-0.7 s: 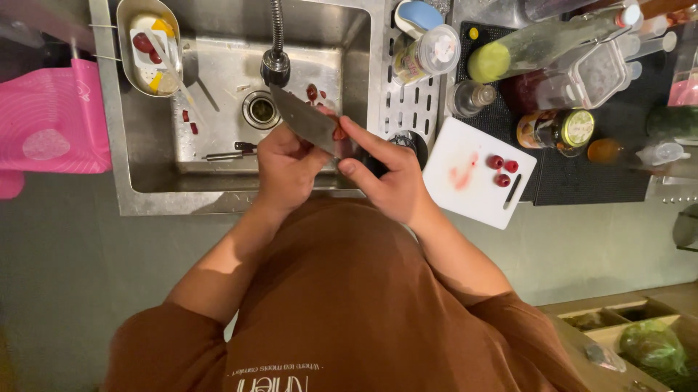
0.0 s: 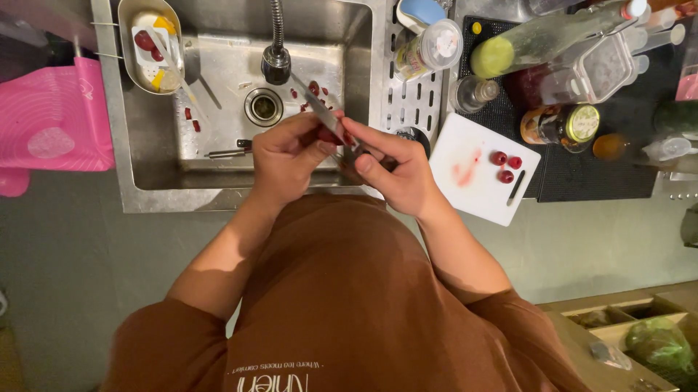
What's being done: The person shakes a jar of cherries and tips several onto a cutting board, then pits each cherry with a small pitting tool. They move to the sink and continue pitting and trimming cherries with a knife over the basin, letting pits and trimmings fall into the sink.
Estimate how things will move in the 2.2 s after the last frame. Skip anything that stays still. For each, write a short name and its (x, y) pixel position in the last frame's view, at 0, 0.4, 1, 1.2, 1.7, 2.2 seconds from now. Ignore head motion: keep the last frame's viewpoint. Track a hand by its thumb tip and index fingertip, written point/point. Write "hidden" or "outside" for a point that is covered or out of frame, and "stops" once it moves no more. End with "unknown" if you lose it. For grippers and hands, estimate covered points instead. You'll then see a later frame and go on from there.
large kitchen knife: (336, 124) (365, 125) (328, 139) (331, 144) (330, 141) (337, 131)
red cherry: (330, 132) (312, 120) (331, 124) (332, 126) (333, 126) (333, 137)
left hand: (333, 143)/(332, 115) (305, 132)/(308, 104) (325, 139)/(322, 111) (323, 143)/(323, 113) (329, 141)/(323, 115) (336, 145)/(333, 126)
right hand: (358, 161)/(350, 124) (374, 130)/(361, 97) (347, 168)/(348, 114) (350, 172)/(350, 114) (348, 170)/(348, 119) (361, 167)/(348, 124)

